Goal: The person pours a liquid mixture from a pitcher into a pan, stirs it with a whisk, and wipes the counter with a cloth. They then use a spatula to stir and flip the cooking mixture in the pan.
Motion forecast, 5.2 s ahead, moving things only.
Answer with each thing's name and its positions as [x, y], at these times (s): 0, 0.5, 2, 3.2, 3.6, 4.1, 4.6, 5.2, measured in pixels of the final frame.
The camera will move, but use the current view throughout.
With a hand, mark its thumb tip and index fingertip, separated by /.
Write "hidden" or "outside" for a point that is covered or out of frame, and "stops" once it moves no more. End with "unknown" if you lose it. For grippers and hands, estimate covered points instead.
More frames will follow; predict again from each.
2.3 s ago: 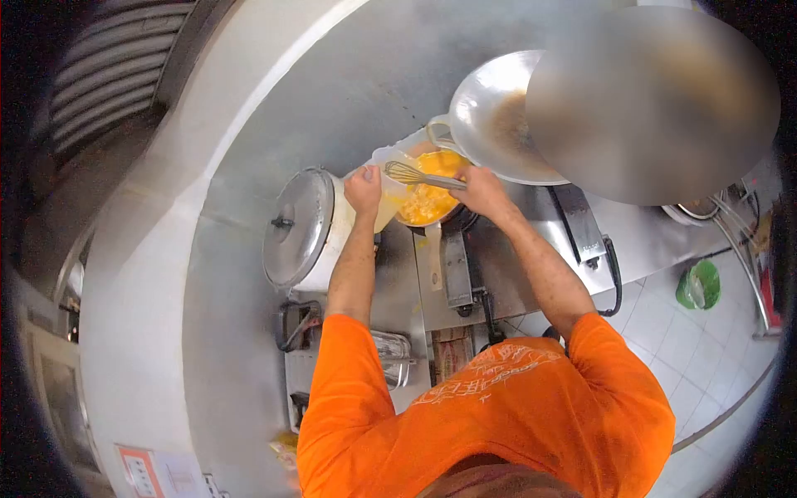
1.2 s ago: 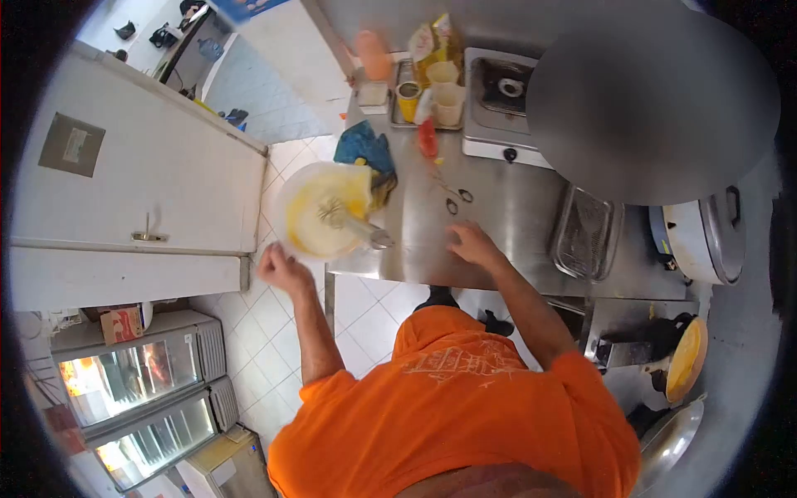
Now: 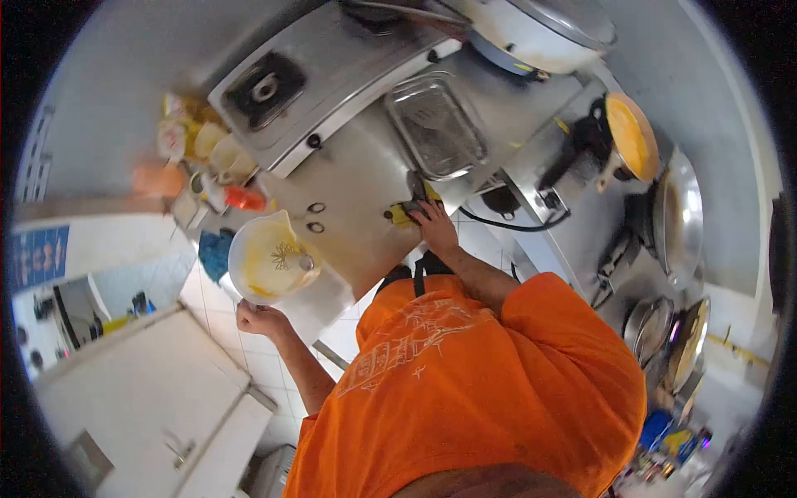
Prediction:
translucent plastic pitcher: [271, 258] [342, 185] [331, 203] [337, 197] [347, 195] [319, 272] [239, 300] [233, 297]
metal whisk: [291, 259] [376, 181] [363, 197] [371, 186] [374, 183] [331, 275] [235, 297] [226, 289]
yellow and gray cloth: [413, 204] [540, 147] [566, 94] [514, 140] [537, 105] [517, 128] [517, 128] [522, 117]
left hand: [242, 301]/[254, 311] [323, 213]/[333, 226] [328, 224]/[328, 220] [336, 223]/[331, 217] [370, 228]/[367, 235] [340, 305]/[335, 306] [256, 318]/[264, 330] [263, 325]/[251, 335]
right hand: [423, 225]/[418, 212] [549, 162]/[550, 151] [553, 94]/[566, 95] [531, 143]/[521, 135] [503, 100]/[505, 94] [359, 245]/[338, 235] [420, 184]/[422, 165] [529, 126]/[543, 124]

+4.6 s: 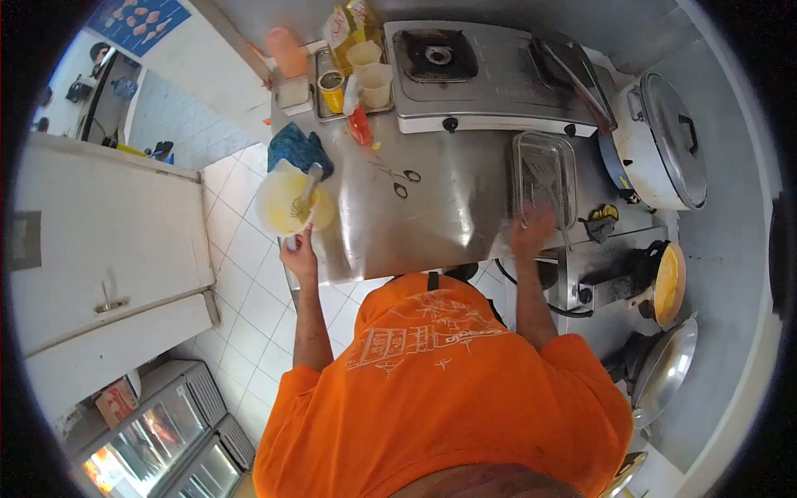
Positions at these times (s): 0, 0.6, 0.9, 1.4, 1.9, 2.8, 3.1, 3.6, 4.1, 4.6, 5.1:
metal whisk: [306, 193] [305, 179] [304, 177] [304, 177] [304, 177] [304, 177] [304, 177] [304, 177] hidden hidden hidden
yellow and gray cloth: [600, 222] [601, 219] [595, 220] [580, 241] [486, 167] [450, 217] [450, 217] [450, 217] hidden hidden hidden
gray slotted spatula: [549, 193] [549, 193] [549, 193] [549, 193] [549, 193] [550, 206] [634, 277] [684, 357] [667, 368] [664, 365] [671, 347]
left hand: [307, 226]/[305, 242] [309, 236]/[289, 237] [324, 276]/[309, 278] [351, 312]/[345, 312] [343, 327]/[338, 326] [375, 276]/[370, 277] [442, 283]/[435, 280] [592, 290]/[584, 287] [581, 294]/[577, 292] [581, 293]/[575, 285] [647, 299]/[642, 306]
right hand: [522, 215]/[533, 202] [602, 229]/[612, 235] [592, 218]/[598, 210] [576, 259]/[582, 248] [483, 181]/[486, 167] [564, 233]/[567, 216] [647, 307]/[652, 295] [672, 380]/[677, 376] [654, 389]/[660, 385] [654, 385]/[658, 381] [656, 383]/[660, 378]

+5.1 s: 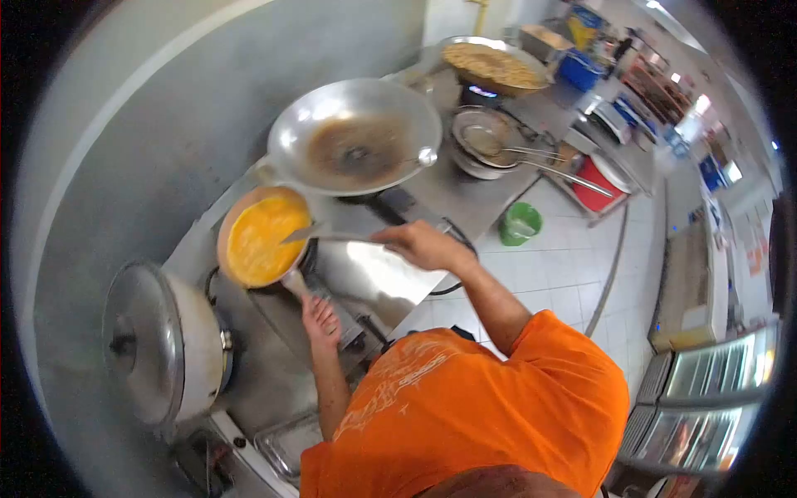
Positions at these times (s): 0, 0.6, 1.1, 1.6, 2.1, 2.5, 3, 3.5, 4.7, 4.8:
gray slotted spatula: [326, 234] [299, 241] [253, 257] [258, 215] [261, 236] [281, 247] [283, 238] [260, 243] [257, 251] [265, 257]
left hand: [303, 296]/[316, 303] [302, 296]/[311, 306] [304, 300]/[311, 309] [305, 300]/[310, 309] [295, 303]/[307, 311] stops
right hand: [392, 248]/[380, 237] [319, 219]/[312, 215] [274, 253]/[274, 248] [274, 220]/[272, 216] [279, 241]/[280, 239] [304, 244]/[299, 243] [301, 231]/[300, 230] [277, 244]/[277, 242] [275, 252]/[275, 250] [279, 256]/[278, 252]

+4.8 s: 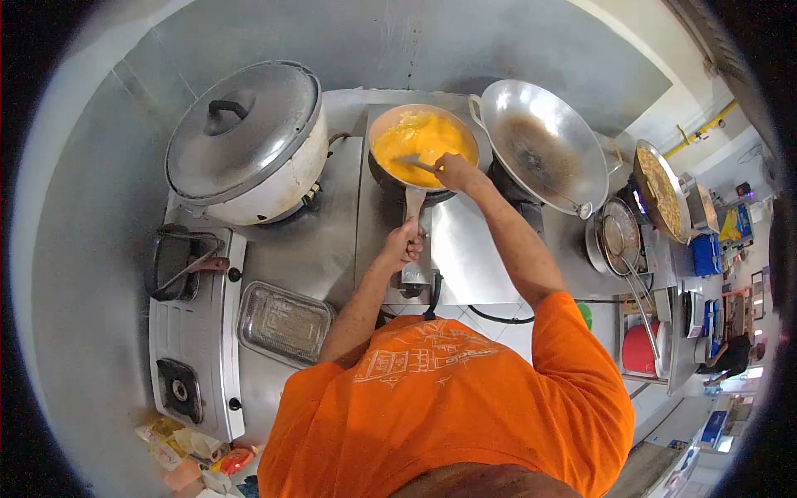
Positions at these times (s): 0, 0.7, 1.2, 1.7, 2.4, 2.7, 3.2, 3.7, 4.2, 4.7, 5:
gray slotted spatula: [418, 163] [452, 133] [406, 123] [437, 162] [420, 138] [436, 141] [437, 158] [424, 149] [469, 162] [439, 150] [421, 145]
right hand: [438, 174]/[437, 170] [472, 142]/[473, 141] [436, 115]/[433, 111] [467, 151]/[463, 146] [438, 130]/[439, 127] [463, 115]/[470, 107] [452, 144]/[456, 130] [437, 146]/[438, 139] [481, 145]/[479, 136] [452, 142]/[452, 132] [437, 146]/[439, 137]

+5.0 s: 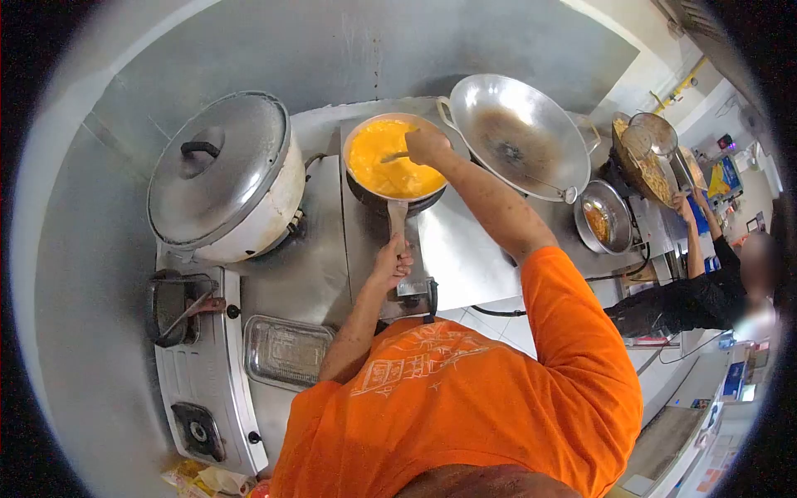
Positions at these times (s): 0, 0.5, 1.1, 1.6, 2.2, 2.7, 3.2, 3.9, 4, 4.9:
gray slotted spatula: [396, 157] [428, 172] [412, 160] [411, 160] [432, 161] [438, 164] [423, 178] [430, 171] [434, 161] [427, 184]
left hand: [398, 235]/[405, 245] [398, 235]/[405, 245] [396, 235]/[406, 245] [403, 312]/[399, 310] [410, 301]/[409, 301] [411, 302]/[410, 302] [411, 303]/[409, 304] [410, 303]/[409, 303] [409, 301]/[406, 298] [381, 251]/[402, 261]
right hand: [411, 155]/[412, 146] [453, 154]/[456, 147] [426, 152]/[433, 148] [460, 178]/[460, 167] [468, 201]/[477, 196] [470, 212]/[473, 204] [457, 212]/[461, 202] [457, 212]/[461, 212] [459, 211]/[462, 212] [467, 181]/[462, 176]

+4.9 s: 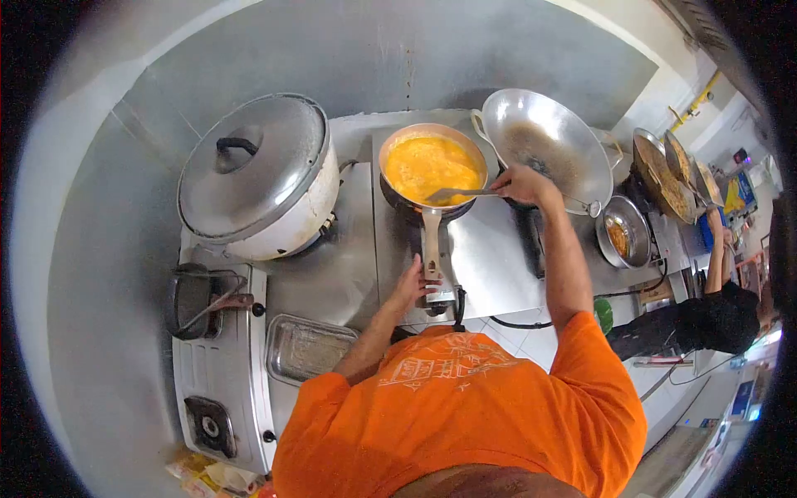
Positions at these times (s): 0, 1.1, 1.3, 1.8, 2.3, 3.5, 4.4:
gray slotted spatula: [463, 193] [458, 163] [464, 186] [423, 156] [468, 181] [435, 178] [457, 184]
right hand: [501, 191]/[497, 186] [478, 168]/[478, 168] [489, 188]/[489, 187] [441, 160]/[439, 159] [483, 179]/[485, 167] [453, 166]/[460, 156] [502, 165]/[496, 165]

